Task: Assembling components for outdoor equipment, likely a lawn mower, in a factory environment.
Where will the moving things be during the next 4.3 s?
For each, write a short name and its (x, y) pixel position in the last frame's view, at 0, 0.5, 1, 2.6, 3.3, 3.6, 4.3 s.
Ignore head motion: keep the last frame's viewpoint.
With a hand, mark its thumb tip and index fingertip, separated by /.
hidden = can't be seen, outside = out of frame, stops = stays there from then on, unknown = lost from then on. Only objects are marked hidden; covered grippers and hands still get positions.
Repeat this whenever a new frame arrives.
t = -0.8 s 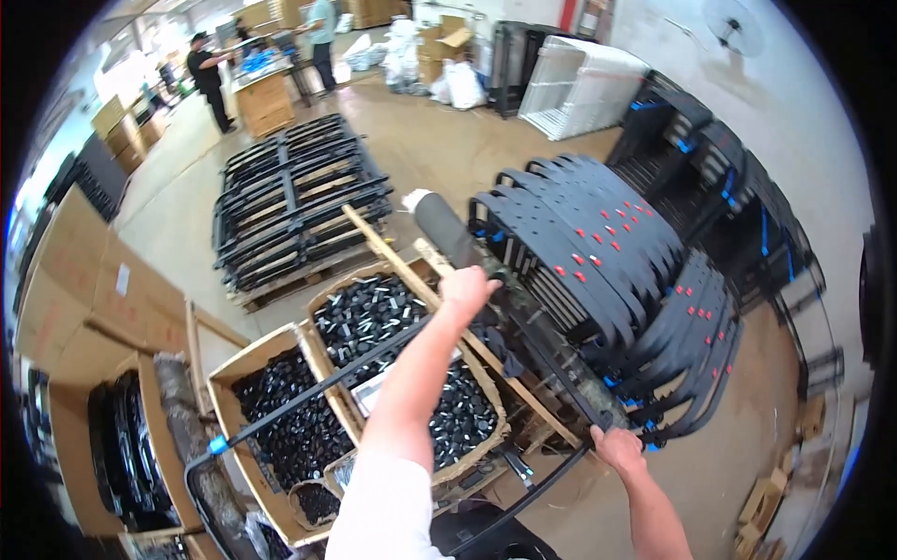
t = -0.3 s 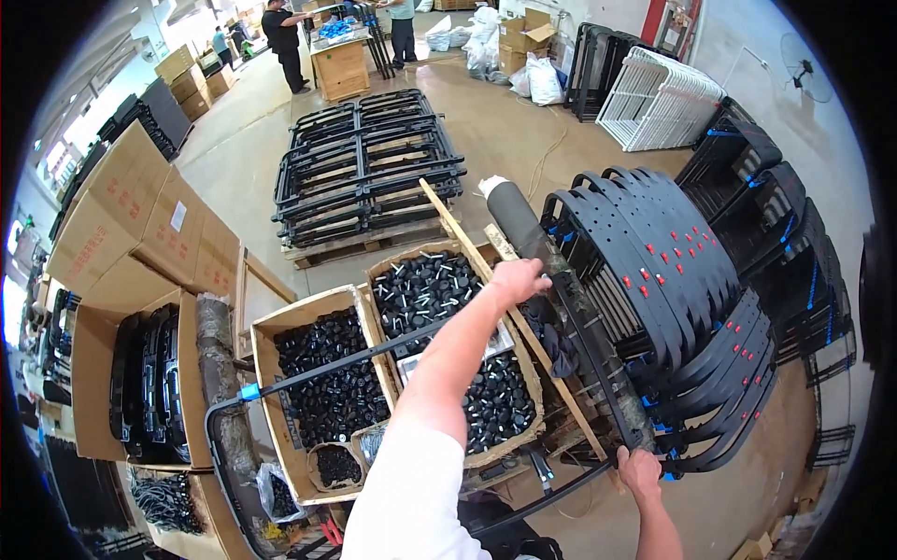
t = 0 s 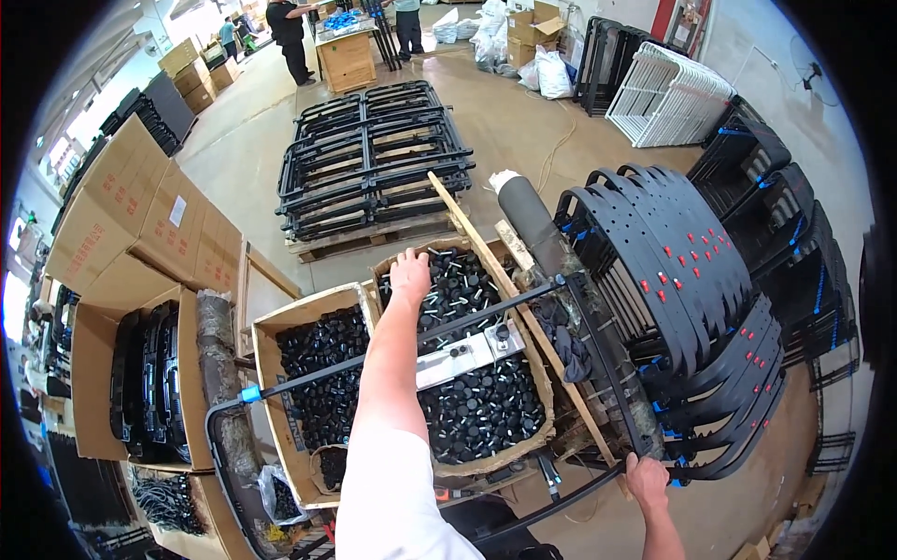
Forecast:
black tubular metal frame with blue tape: (421, 337) (430, 343) (381, 356) (357, 370) (339, 369) (336, 375) (323, 376)
black knob with threaded stud: hidden hidden (429, 267) (478, 479) (458, 434) (406, 345) (374, 322)
black knob with threaded stud: hidden hidden (425, 272) (441, 545) (454, 541) (464, 538) (451, 535)
left hand: (427, 271)/(425, 261) (421, 269)/(421, 263) (430, 276)/(428, 266) (442, 543)/(440, 534) (474, 545)/(459, 530) (471, 546)/(469, 533) (465, 546)/(470, 535)
right hand: (633, 456)/(640, 472) (636, 460)/(645, 474) (641, 453)/(649, 466) (479, 481)/(475, 471) (461, 446)/(453, 428) (410, 362)/(401, 346) (382, 330)/(377, 324)

